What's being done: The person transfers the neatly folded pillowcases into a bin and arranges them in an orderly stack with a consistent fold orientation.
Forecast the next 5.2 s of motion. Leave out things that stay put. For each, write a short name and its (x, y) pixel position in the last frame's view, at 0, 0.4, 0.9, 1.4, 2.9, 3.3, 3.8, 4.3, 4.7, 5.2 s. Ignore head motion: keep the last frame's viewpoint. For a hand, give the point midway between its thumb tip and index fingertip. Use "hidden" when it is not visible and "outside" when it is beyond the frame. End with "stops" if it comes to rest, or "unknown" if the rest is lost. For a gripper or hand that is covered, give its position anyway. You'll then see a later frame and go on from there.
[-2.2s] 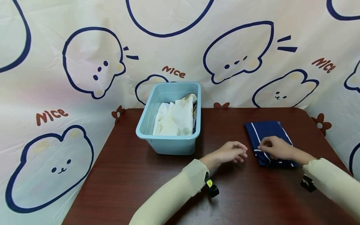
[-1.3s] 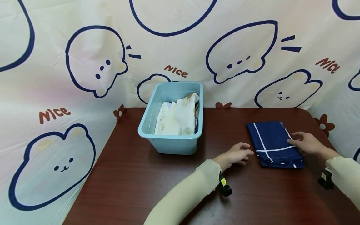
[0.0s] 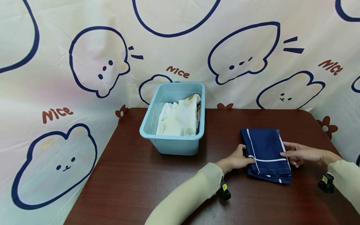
folded navy pillowcase with white stripes: (265, 154) (265, 154) (266, 155) (264, 155) (259, 154) (260, 153) (259, 151) stops
left hand: (248, 154) (245, 150) (246, 153) (244, 154) (238, 153) (238, 151) (237, 149) stops

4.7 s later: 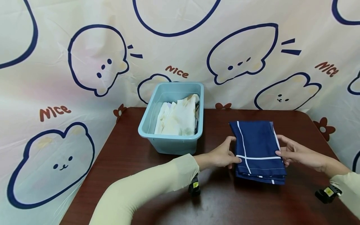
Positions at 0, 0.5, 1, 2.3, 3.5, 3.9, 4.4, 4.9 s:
folded navy pillowcase with white stripes: (257, 151) (256, 149) (255, 147) (249, 140) (242, 131) (238, 130) (230, 127) (223, 124)
left hand: (236, 149) (235, 147) (234, 145) (227, 137) (221, 128) (218, 125) (210, 121) (202, 120)
right hand: (269, 144) (268, 141) (268, 139) (262, 132) (254, 123) (251, 122) (244, 118) (238, 116)

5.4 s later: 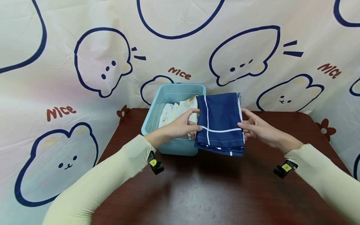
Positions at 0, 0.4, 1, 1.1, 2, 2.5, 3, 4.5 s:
folded navy pillowcase with white stripes: (219, 123) (214, 121) (206, 120) (205, 119) (196, 114) (190, 111) (186, 108) (179, 106)
left hand: (198, 119) (194, 116) (186, 115) (185, 114) (176, 110) (171, 107) (167, 105) (162, 101)
right hand: (233, 115) (227, 113) (219, 112) (217, 112) (208, 107) (202, 104) (196, 101) (189, 99)

